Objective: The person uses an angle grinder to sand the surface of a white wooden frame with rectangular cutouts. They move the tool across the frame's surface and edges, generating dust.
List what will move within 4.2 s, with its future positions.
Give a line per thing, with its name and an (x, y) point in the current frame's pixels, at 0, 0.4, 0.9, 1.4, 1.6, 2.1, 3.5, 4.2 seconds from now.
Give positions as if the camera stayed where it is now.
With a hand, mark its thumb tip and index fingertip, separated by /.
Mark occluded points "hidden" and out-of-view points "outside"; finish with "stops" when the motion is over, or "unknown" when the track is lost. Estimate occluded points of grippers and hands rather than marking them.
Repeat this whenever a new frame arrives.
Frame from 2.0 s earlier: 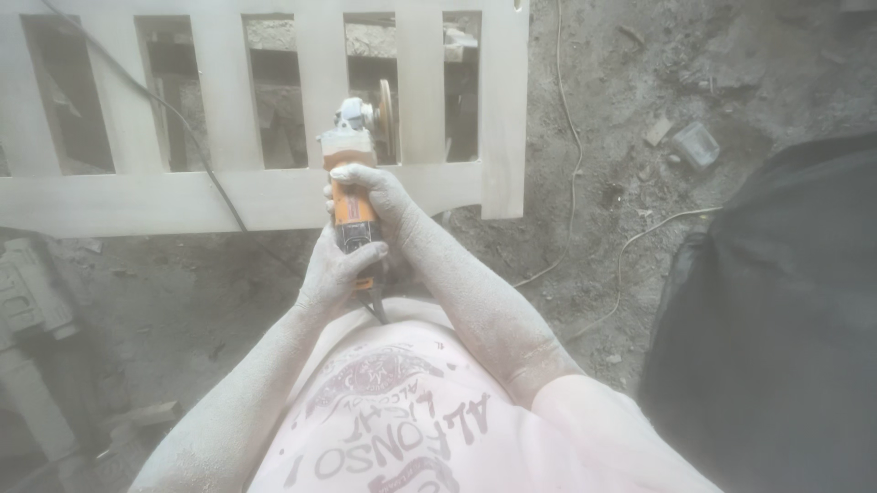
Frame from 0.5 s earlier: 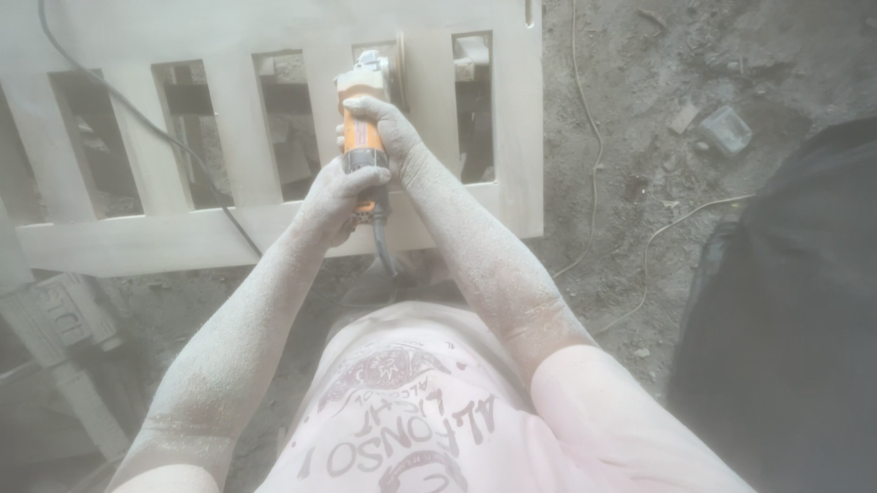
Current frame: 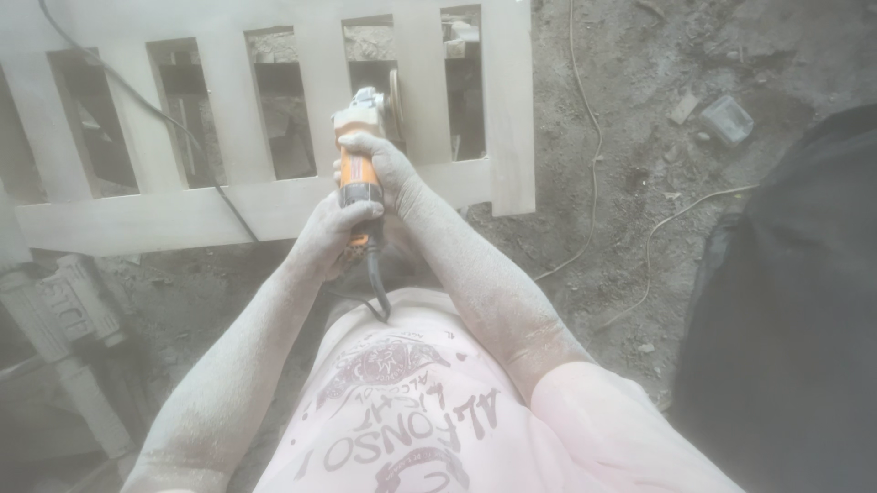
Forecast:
orange angle grinder: (360, 164) (364, 195) (349, 115) (444, 136) (493, 159) (495, 169) (477, 130) (482, 177)
left hand: (374, 205)/(378, 195) (379, 234)/(381, 224) (368, 166)/(371, 154) (472, 227)/(476, 187) (508, 247)/(527, 227) (518, 231)/(530, 223) (502, 170)/(511, 174) (508, 218)/(519, 224)
right hand: (344, 140)/(342, 139) (352, 168)/(351, 168) (332, 90)/(333, 97) (422, 141)/(437, 110) (480, 168)/(492, 155) (476, 177)/(508, 172) (457, 132)/(494, 121) (463, 177)/(494, 167)

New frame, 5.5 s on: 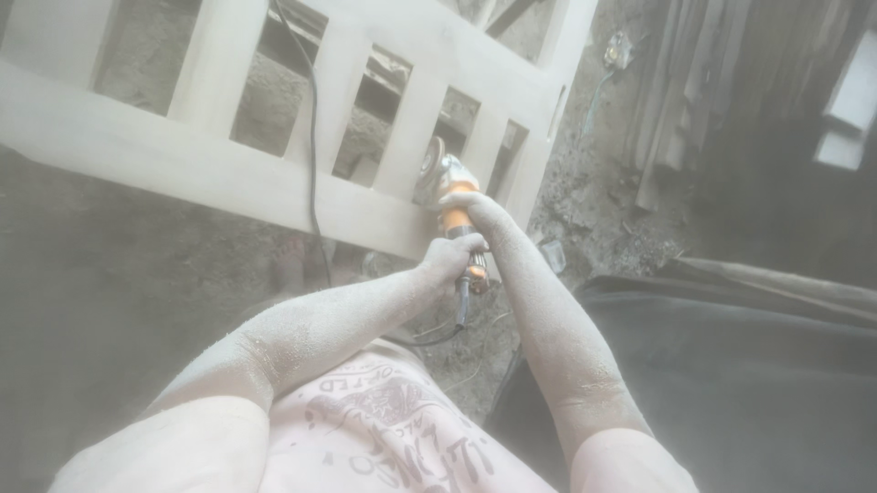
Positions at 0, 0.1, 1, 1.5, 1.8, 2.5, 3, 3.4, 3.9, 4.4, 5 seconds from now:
orange angle grinder: (458, 212) (463, 194) (473, 162) (454, 218) (465, 190) (466, 188) (379, 204) (370, 176) (387, 122) (383, 138) (363, 189)
black power cord: (312, 192) (312, 192) (312, 192) (312, 192) (312, 192) (312, 192) (138, 151) (159, 158) (164, 177) (170, 178) (180, 165)
left hand: (484, 240)/(483, 245) (492, 224)/(490, 227) (500, 190)/(496, 196) (481, 249)/(482, 249) (493, 220)/(490, 223) (244, 154)/(238, 121) (69, 71)/(70, 72) (83, 71)/(79, 77) stops
right hand: (445, 198)/(448, 194) (448, 181)/(450, 183) (458, 151)/(463, 162) (436, 205)/(440, 211) (449, 178)/(452, 186) (453, 184)/(456, 176) (360, 193)/(370, 189) (348, 165)/(358, 166) (363, 104)/(382, 111) (356, 122)/(376, 132) (338, 177)/(360, 181)

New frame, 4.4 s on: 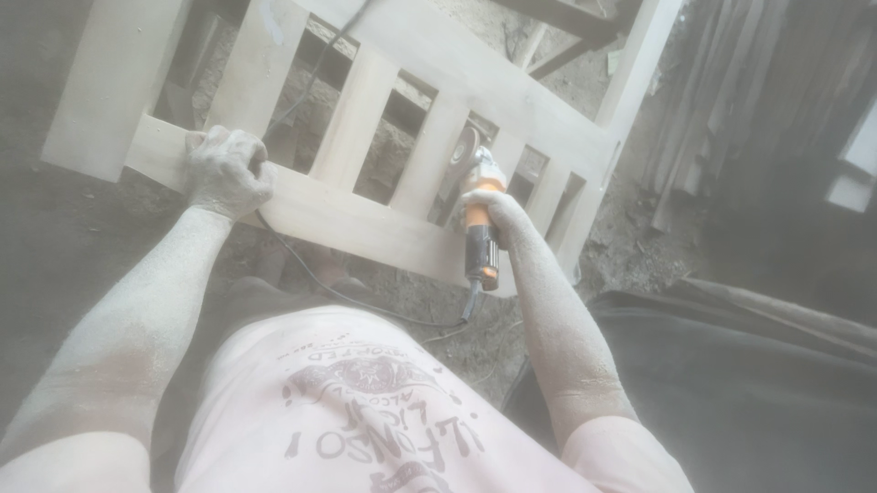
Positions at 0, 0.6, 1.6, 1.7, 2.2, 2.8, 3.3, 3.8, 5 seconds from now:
orange angle grinder: (481, 210) (461, 251) (396, 232) (392, 234) (397, 200) (414, 148) (388, 220) (328, 197) (322, 114)
black power cord: (260, 212) (262, 206) (166, 150) (166, 152) (176, 164) (175, 160) (182, 165) (165, 147) (188, 172)
left hand: (262, 161)/(259, 167) (262, 162)/(260, 168) (120, 76)/(128, 49) (124, 85)/(129, 54) (134, 88)/(133, 53) (131, 86)/(133, 47) (126, 85)/(126, 48) (98, 69)/(107, 34) (127, 67)/(124, 26)
right hand: (464, 199)/(471, 201) (446, 243)/(455, 241) (378, 227)/(386, 225) (374, 225)/(384, 224) (376, 185)/(390, 186) (393, 136)/(411, 146) (366, 209)/(385, 210) (304, 191)/(326, 189) (295, 90)/(327, 104)

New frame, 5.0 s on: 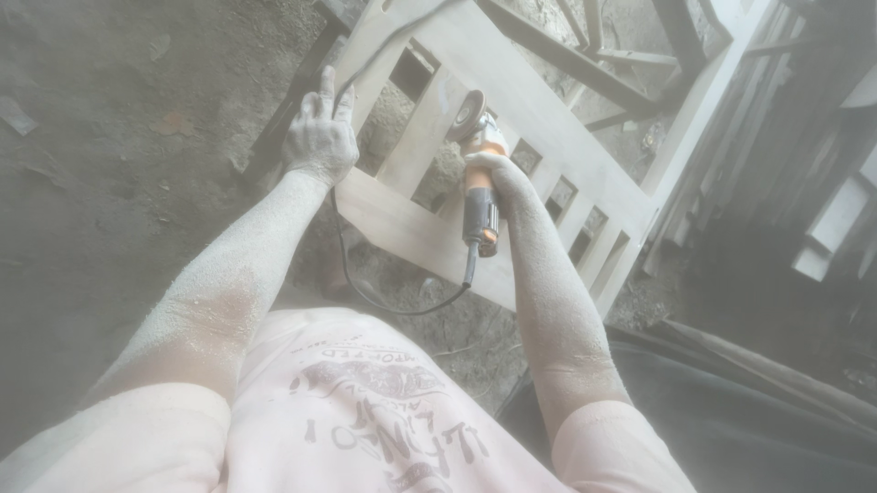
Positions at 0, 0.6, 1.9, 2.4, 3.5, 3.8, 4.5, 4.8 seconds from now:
orange angle grinder: (481, 173) (446, 234) (642, 471) (648, 439) (679, 249) (629, 293) (685, 217) (679, 237)
black power cord: (334, 194) (333, 196) (392, 237) (558, 324) (553, 290) (551, 333) (610, 323) (619, 309)
left hand: (341, 118)/(345, 86) (337, 114)/(346, 82) (413, 210)/(424, 195) (545, 349)/(552, 338) (547, 313)/(550, 295) (558, 347)/(552, 344) (611, 338)/(612, 336) (618, 317)/(616, 310)
right hand: (472, 155)/(478, 162) (432, 220)/(440, 222) (670, 487)/(661, 454) (646, 429)/(646, 419) (669, 254)/(671, 245) (632, 303)/(630, 295) (682, 222)/(682, 213) (673, 231)/(671, 221)

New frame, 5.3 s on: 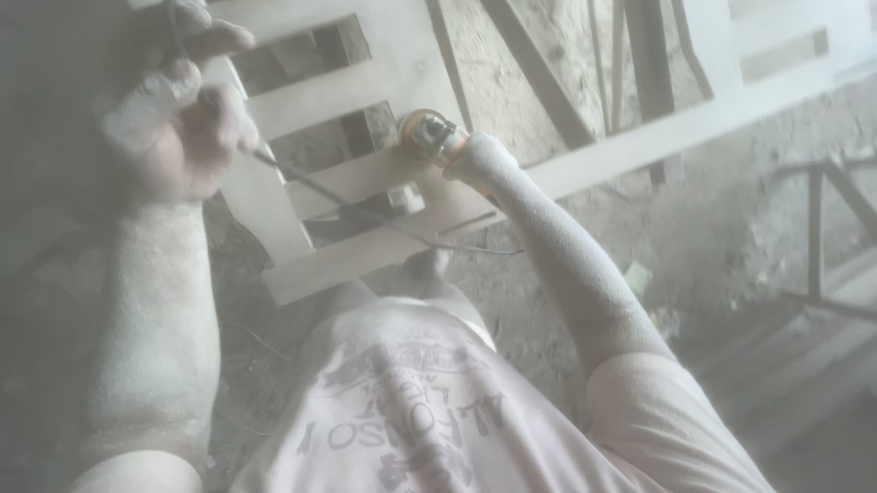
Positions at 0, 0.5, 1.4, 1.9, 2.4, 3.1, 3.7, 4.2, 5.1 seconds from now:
orange angle grinder: (451, 148) (450, 132) (589, 210) (485, 149) (427, 9) (431, 65) (548, 222) (656, 187) (523, 216)
black power cord: (267, 160) (350, 221) (281, 247) (362, 314) (389, 305) (370, 308) (269, 258) (381, 211) (412, 203)
left hand: (190, 73)/(201, 24) (282, 206)/(293, 113) (276, 228)/(283, 229) (351, 336)/(357, 339) (391, 326)/(394, 324) (365, 328)/(374, 331) (244, 236)/(257, 233) (403, 227)/(387, 228) (423, 206)/(413, 217)
right hand: (451, 173)/(460, 161) (462, 139)/(464, 135) (574, 192)/(585, 201) (481, 179)/(488, 161) (419, 31)/outside (425, 85)/(425, 65) (529, 235)/(540, 223) (643, 180)/(651, 178) (541, 234)/(545, 231)

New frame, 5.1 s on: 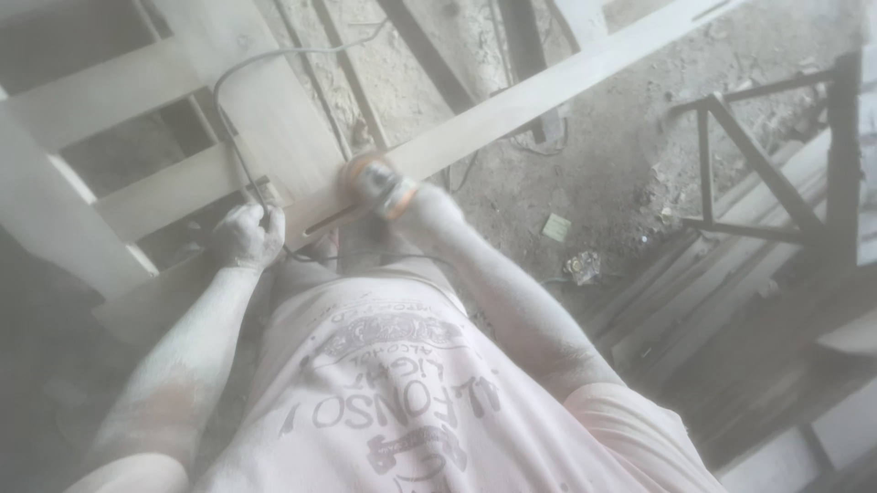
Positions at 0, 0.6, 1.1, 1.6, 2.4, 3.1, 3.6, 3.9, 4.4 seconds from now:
orange angle grinder: (393, 199) (513, 158) (359, 228) (415, 213) (544, 138) (684, 55) (580, 85) (694, 39) outside
black power cord: (260, 203) (257, 203) (233, 215) (219, 221) (348, 198) (446, 109) (442, 100) (506, 78) (578, 32)
left hand: (274, 204)/(266, 218) (273, 214)/(264, 215) (249, 222)/(248, 225) (227, 227)/(224, 231) (360, 212)/(345, 213) (455, 116)/(441, 133) (447, 110)/(436, 124) (515, 89)/(504, 99) (588, 39)/(577, 41)
right hand: (415, 216)/(420, 211) (493, 154)/(509, 156) (356, 253)/(370, 237) (395, 216)/(409, 210) (529, 139)/(541, 133) (674, 43)/(677, 52) (579, 112)/(580, 99) (684, 32)/(684, 46) outside

